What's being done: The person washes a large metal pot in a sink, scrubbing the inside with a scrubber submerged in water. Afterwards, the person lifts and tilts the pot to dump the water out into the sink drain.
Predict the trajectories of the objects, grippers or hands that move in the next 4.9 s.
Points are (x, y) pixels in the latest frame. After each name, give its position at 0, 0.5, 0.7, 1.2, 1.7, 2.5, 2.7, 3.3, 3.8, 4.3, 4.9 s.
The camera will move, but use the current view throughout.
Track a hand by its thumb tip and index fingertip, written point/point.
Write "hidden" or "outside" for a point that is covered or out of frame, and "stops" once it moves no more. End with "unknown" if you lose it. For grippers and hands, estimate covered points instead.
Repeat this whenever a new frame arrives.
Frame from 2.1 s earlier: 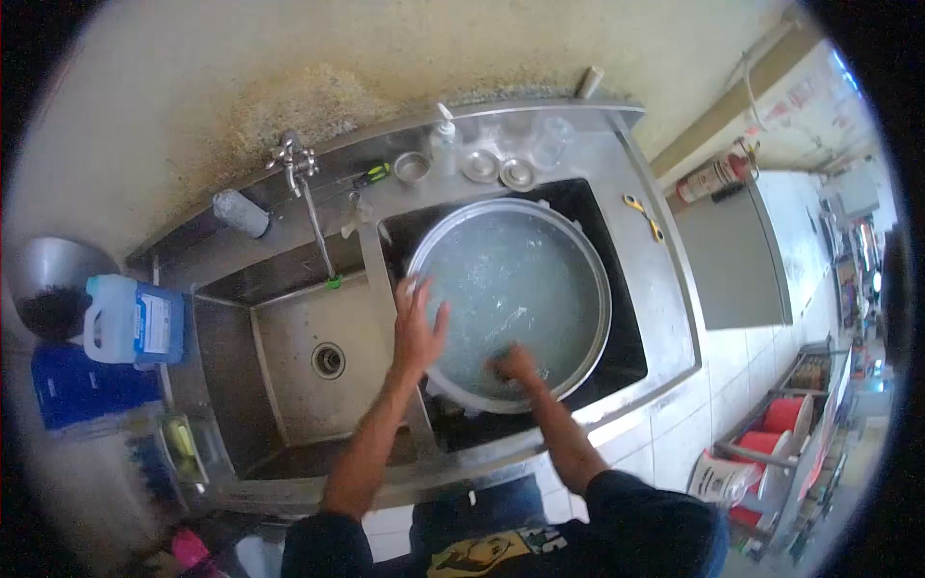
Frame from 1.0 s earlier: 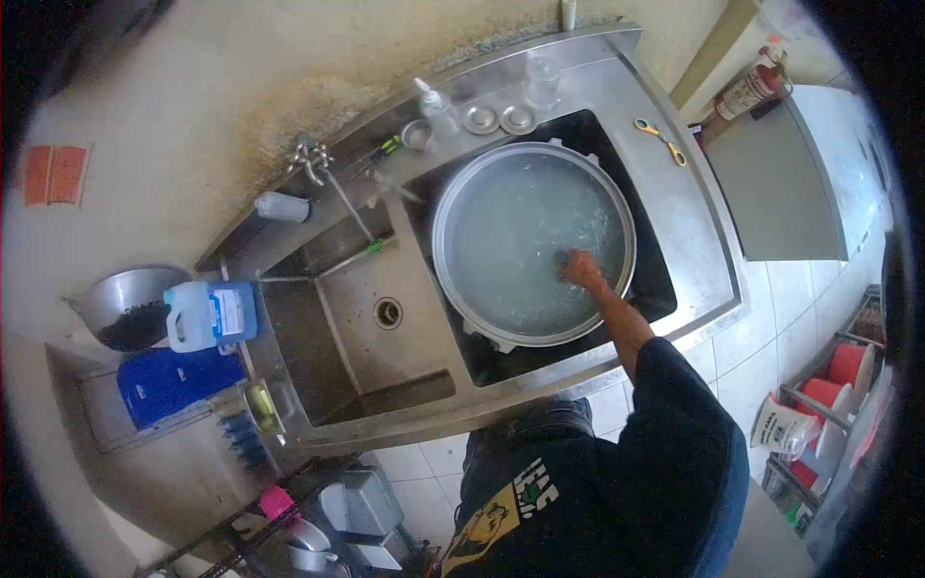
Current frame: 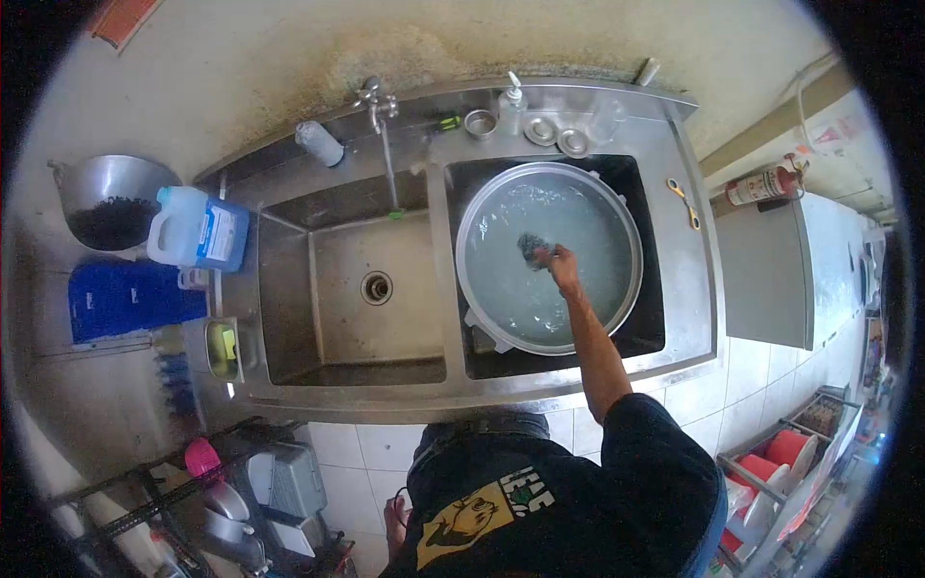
steel wool scrubber: (533, 251) (523, 282) (535, 276) (563, 243) (557, 255) (393, 287) (254, 320) (223, 366) stops
left hand: (403, 498)/(403, 496) (401, 498)/(402, 497) (396, 492)/(396, 490) (385, 470)/(387, 466) (396, 475)/(398, 471) (409, 479)/(404, 476) (401, 481)/(401, 479) (408, 495)/(411, 493) (384, 486)/(386, 484) (393, 483)/(395, 483) (426, 493)/(429, 492)
right hand: (534, 257)/(540, 260) (523, 284)/(532, 270) (532, 279)/(546, 272) (577, 250)/(581, 244) (566, 269)/(574, 268) (361, 319)/(376, 318) (232, 358)/(242, 344) (523, 319)/(529, 321) (463, 345)/(469, 347) (467, 334)/(471, 335) (477, 349)/(485, 348)

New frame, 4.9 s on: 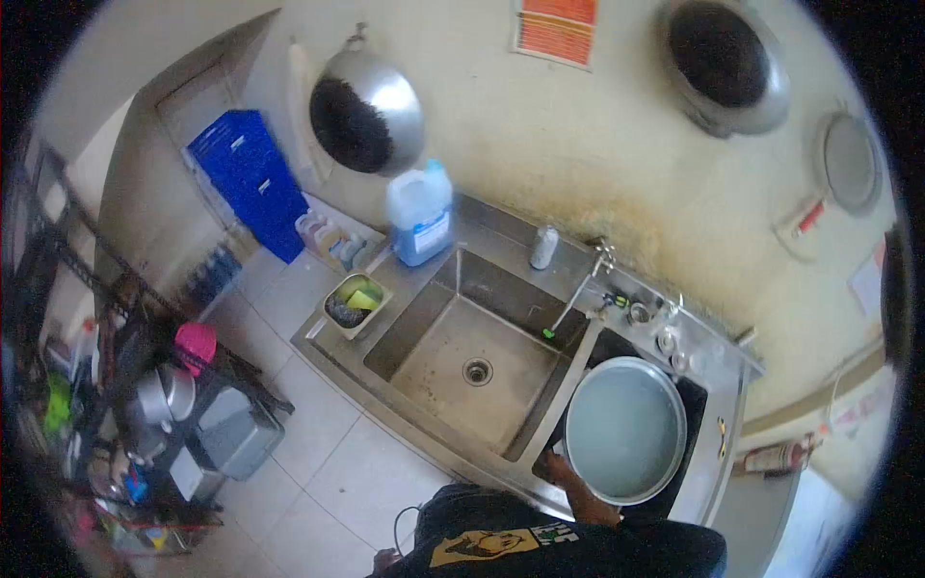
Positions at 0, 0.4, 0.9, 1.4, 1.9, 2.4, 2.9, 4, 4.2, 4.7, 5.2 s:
left hand: (396, 542)/(395, 544) (395, 543)/(396, 543) (398, 548)/(400, 548) (397, 548)/(398, 548) (490, 470)/(493, 472) (570, 461)/(570, 469) (573, 459)/(570, 466) (576, 453)/(575, 466) stops
right hand: (539, 459)/(544, 462) (555, 457)/(560, 466) (558, 464)/(561, 468) (556, 476)/(560, 479) (560, 478)/(563, 481) (589, 470)/(587, 472) (651, 471)/(654, 466) (616, 472)/(613, 483) (646, 488)/(645, 491) (658, 475)/(655, 477) (639, 451)/(635, 458)

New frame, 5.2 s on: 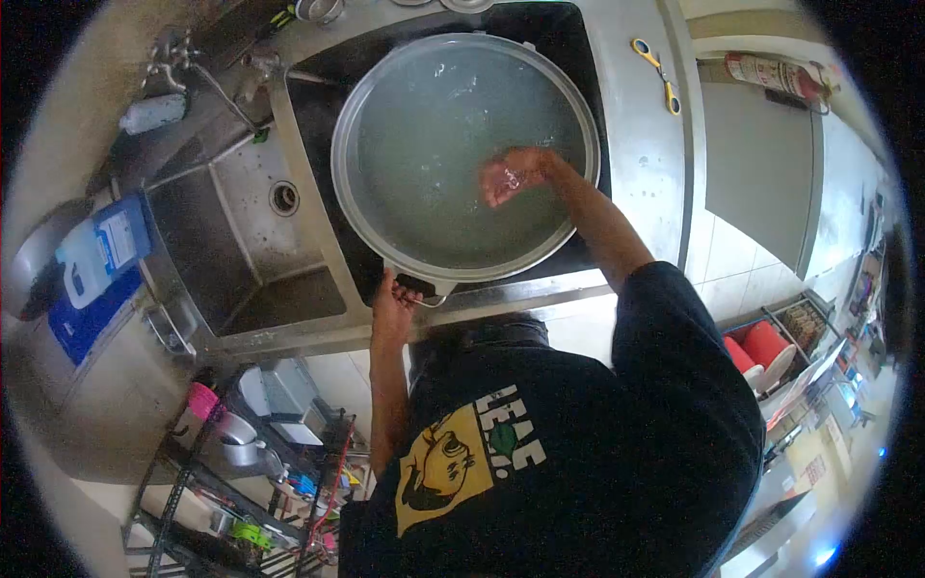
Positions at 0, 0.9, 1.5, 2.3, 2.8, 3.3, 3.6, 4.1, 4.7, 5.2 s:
left hand: (384, 268)/(393, 287) (384, 271)/(394, 287) (385, 271)/(396, 287) (391, 274)/(397, 291) (395, 276)/(400, 296) (397, 274)/(400, 291) (398, 273)/(402, 294) (396, 276)/(401, 294) stops
right hand: (495, 176)/(499, 185) (532, 278)/(522, 271) (476, 186)/(475, 193) (471, 278)/(483, 264) (514, 190)/(524, 191) (523, 268)/(526, 265) (513, 260)/(518, 243) (572, 223)/(584, 211) (492, 199)/(501, 189) (563, 147)/(556, 141)

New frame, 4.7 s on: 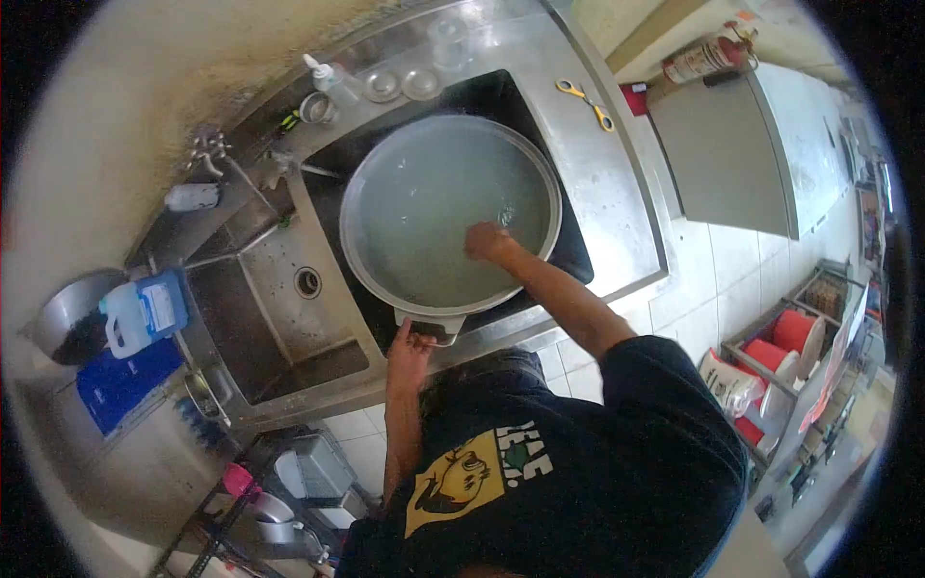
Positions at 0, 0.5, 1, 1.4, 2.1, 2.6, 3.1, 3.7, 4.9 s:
left hand: (405, 322)/(411, 334) (405, 321)/(413, 331) (403, 320)/(410, 329) (397, 312)/(401, 328) (375, 304)/(387, 329) (359, 306)/(380, 333) (364, 305)/(386, 331) (361, 305)/(383, 331) (345, 349)/(380, 329)
right hand: (477, 247)/(485, 238) (525, 188)/(519, 187) (540, 186)/(544, 181) (542, 238)/(550, 238) (616, 233)/(623, 222) (653, 177)/(659, 187) (652, 155)/(653, 171) (700, 199)/(690, 214) (651, 162)/(652, 174)

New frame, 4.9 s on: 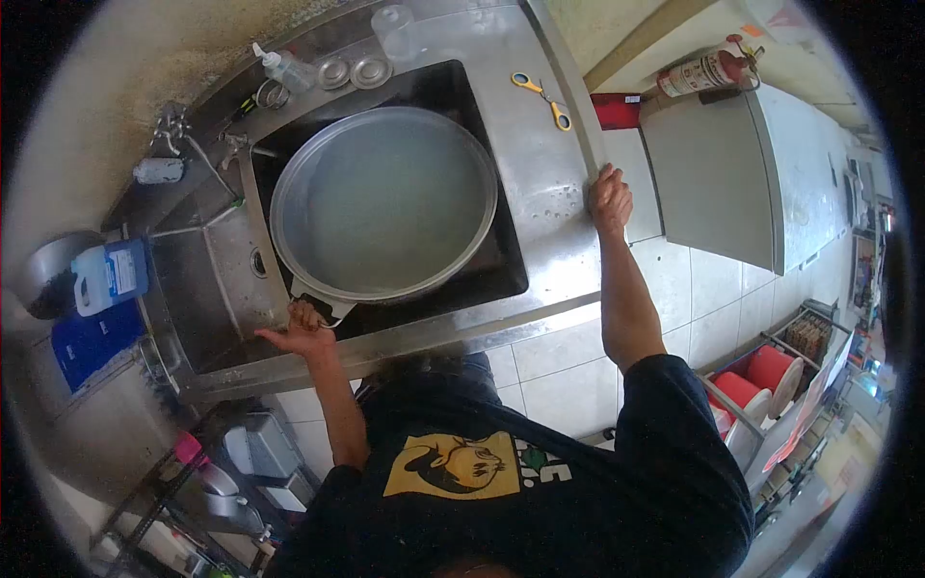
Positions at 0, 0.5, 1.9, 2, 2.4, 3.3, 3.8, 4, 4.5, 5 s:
left hand: (255, 330)/(291, 315) (258, 337)/(290, 311) (263, 332)/(293, 313) (264, 331)/(293, 315) (263, 328)/(290, 312) (251, 320)/(282, 305) (249, 319)/(282, 305) (246, 317)/(281, 303) (239, 311)/(274, 298) (223, 273)/(256, 268)

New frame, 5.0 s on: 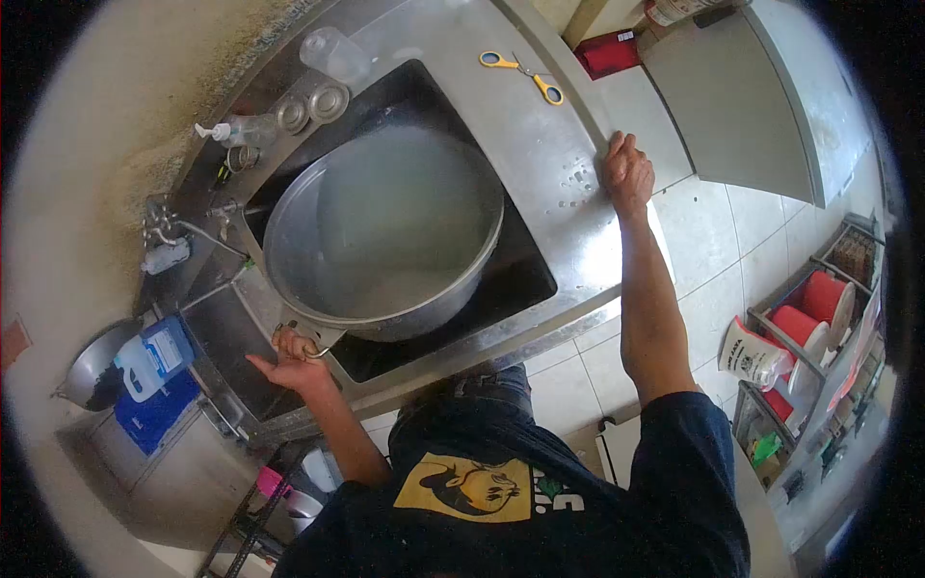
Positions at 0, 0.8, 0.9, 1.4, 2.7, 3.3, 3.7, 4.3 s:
left hand: (246, 357)/(274, 345) (262, 368)/(290, 363) stops

